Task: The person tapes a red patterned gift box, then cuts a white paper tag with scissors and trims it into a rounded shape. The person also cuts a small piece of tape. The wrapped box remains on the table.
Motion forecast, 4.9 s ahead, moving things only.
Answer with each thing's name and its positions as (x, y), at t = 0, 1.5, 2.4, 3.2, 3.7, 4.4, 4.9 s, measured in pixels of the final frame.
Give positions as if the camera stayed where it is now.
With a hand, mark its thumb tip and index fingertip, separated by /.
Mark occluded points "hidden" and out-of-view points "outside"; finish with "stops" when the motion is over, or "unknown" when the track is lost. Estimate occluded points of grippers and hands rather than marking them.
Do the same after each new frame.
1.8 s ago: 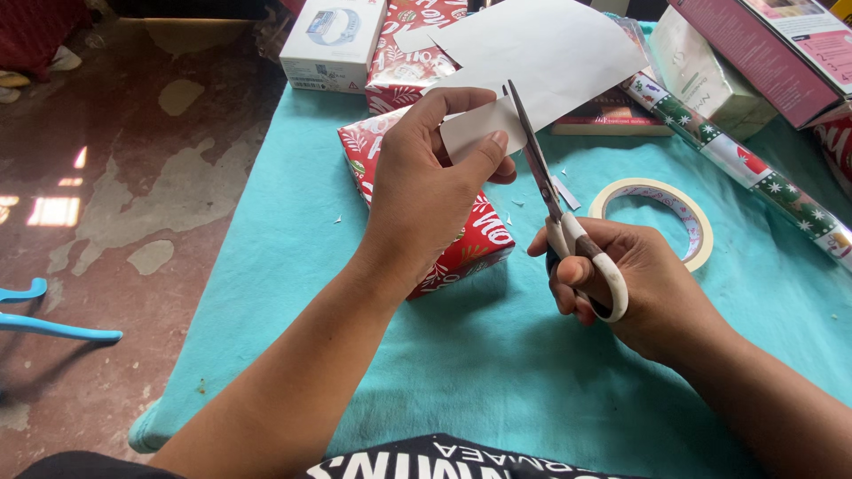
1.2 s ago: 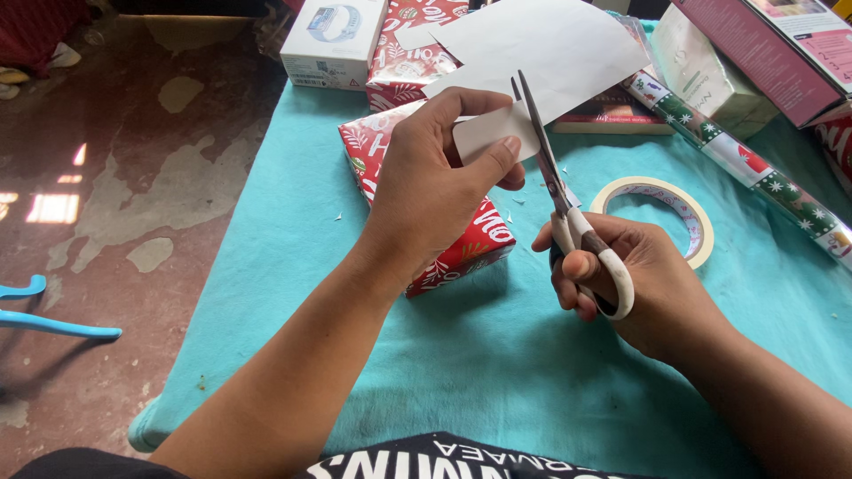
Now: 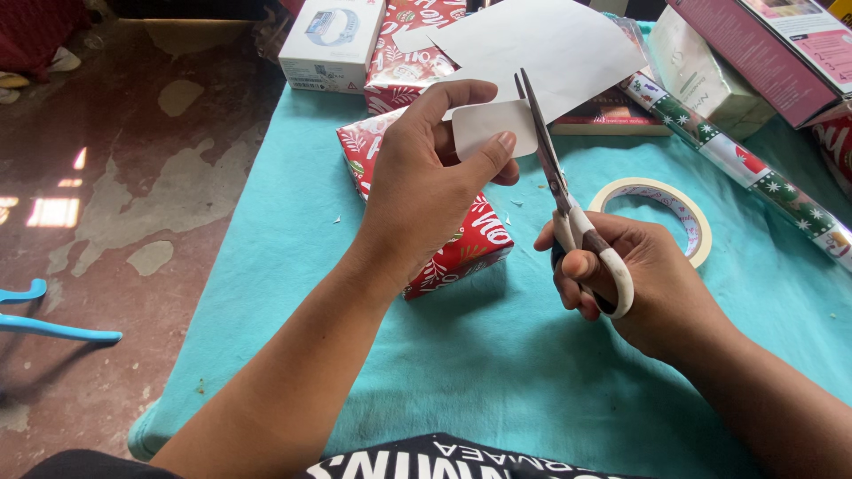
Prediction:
small white rounded paper tag: (494, 129) (478, 110) (492, 118) stops
left hand: (510, 138)/(494, 91) (474, 100)/(459, 79) (487, 112)/(478, 80) (491, 119)/(484, 87) (489, 120)/(480, 78) stops
right hand: (553, 260)/(542, 252) (547, 266)/(539, 262) (566, 260)/(545, 254) (588, 261)/(544, 251) (579, 266)/(543, 254) (592, 265)/(544, 253) (578, 257)/(543, 246)

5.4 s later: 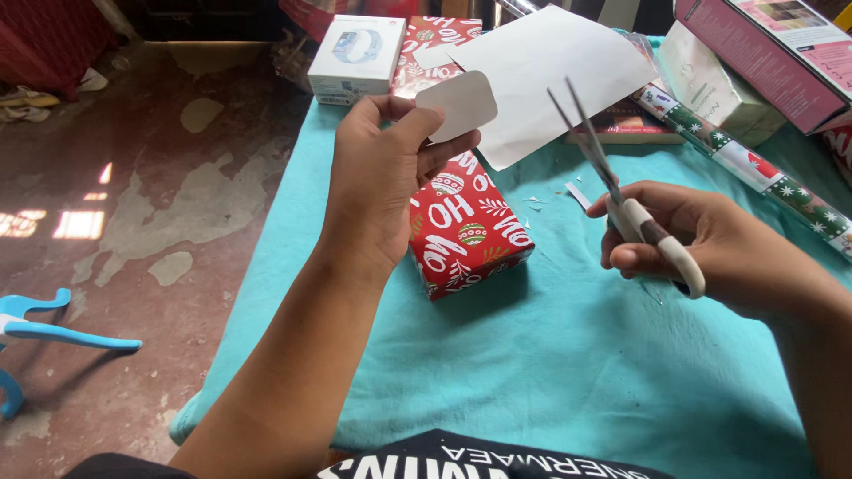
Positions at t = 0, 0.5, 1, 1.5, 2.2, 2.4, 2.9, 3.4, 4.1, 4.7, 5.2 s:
white-handled scissors: (616, 197) (607, 249) (590, 236) (573, 252) (562, 262) stops
small white rounded paper tag: (457, 105) (422, 117) (448, 176) (444, 188) (437, 193) stops
roll of cream tape: (661, 229) (661, 229) (661, 229) (661, 229) (661, 229) (656, 235) (661, 220) (617, 158) (593, 173) (595, 188) (606, 190)
left hand: (436, 108)/(428, 101) (393, 132)/(383, 130) (391, 154)/(381, 137) (451, 210)/(456, 144) (478, 220)/(488, 165) (521, 232)/(541, 180) (595, 264)/(615, 216) (612, 165)/(597, 115) (559, 159)/(557, 154) (538, 160)/(542, 159) (536, 155)/(543, 161)
right hand: (612, 259)/(592, 217) (615, 279)/(620, 270) (599, 289)/(611, 262) (585, 305)/(609, 283) (691, 297)/(667, 262) (708, 272)/(682, 264) (691, 260)/(683, 239) (602, 176)/(605, 151) (555, 233)/(563, 165) (575, 203)/(574, 181) (598, 217)/(615, 177)

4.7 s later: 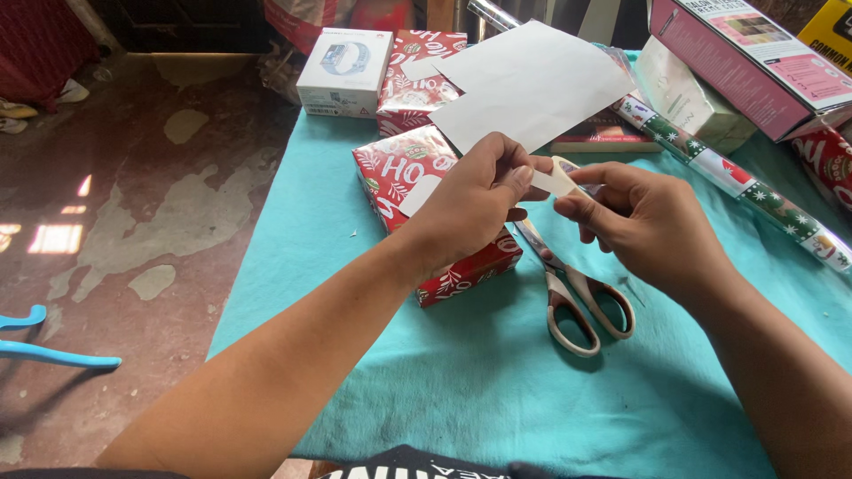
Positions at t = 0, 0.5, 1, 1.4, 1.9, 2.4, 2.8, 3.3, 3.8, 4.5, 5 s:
white-handled scissors: (551, 262) (551, 262) (577, 269) (676, 271) (631, 266) (603, 243) (606, 240) (597, 249) (694, 154) (658, 208) (649, 237)
roll of cream tape: (582, 189) (592, 191) (595, 190) (603, 175) (637, 176) (662, 210) (657, 188) (590, 174) (570, 179) (626, 194) (629, 203)
short strip of cream tape: (543, 181) (542, 177) (540, 170) (525, 139) (537, 162) (553, 188) (559, 190) (545, 179) (519, 179) (549, 166) (540, 170)
left hand: (527, 165)/(531, 164) (525, 160)/(532, 166) (520, 147)/(527, 152) (495, 127)/(505, 130) (504, 159)/(535, 170) (519, 185)/(549, 202) (523, 192)/(557, 202) (522, 176)/(545, 177) (505, 169)/(515, 165) (523, 151)/(520, 150) (513, 148)/(516, 152)
right hand: (564, 206)/(562, 185) (586, 218)/(601, 179) (605, 327)/(588, 285) (718, 333)/(696, 277) (685, 292)/(628, 303) (635, 276)/(587, 294) (636, 273)/(590, 287) (639, 286)/(588, 290) (670, 203)/(673, 169) (616, 261)/(620, 224) (672, 276)/(621, 272)

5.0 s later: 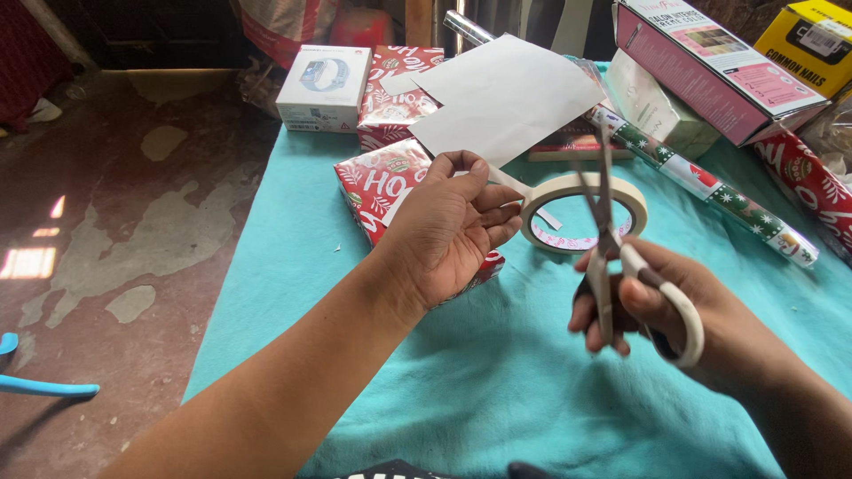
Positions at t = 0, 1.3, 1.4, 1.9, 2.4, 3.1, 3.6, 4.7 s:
white-handled scissors: (608, 243) (583, 281) (597, 285) (595, 237) (576, 210) (603, 207) (595, 212) (598, 221)
roll of cream tape: (583, 213) (539, 189) (544, 178) (577, 182) (574, 183) (607, 186) (608, 203) (558, 215)
short strip of cream tape: (507, 181) hidden hidden (536, 139) (539, 145) (566, 138) (556, 150) (512, 162)
left hand: (480, 160)/(484, 164) (490, 145)/(488, 141) (494, 131)/(492, 127) (521, 118)/(524, 110) (522, 124)/(529, 118) (546, 117)/(549, 114) (531, 126)/(542, 128) (462, 160)/(477, 153)
right hand: (634, 280)/(589, 277) (630, 291)/(572, 313) (649, 303)/(581, 321) (688, 248)/(569, 281) (651, 227)/(554, 251) (679, 235)/(580, 251) (645, 228)/(575, 252) (628, 217)/(620, 200)

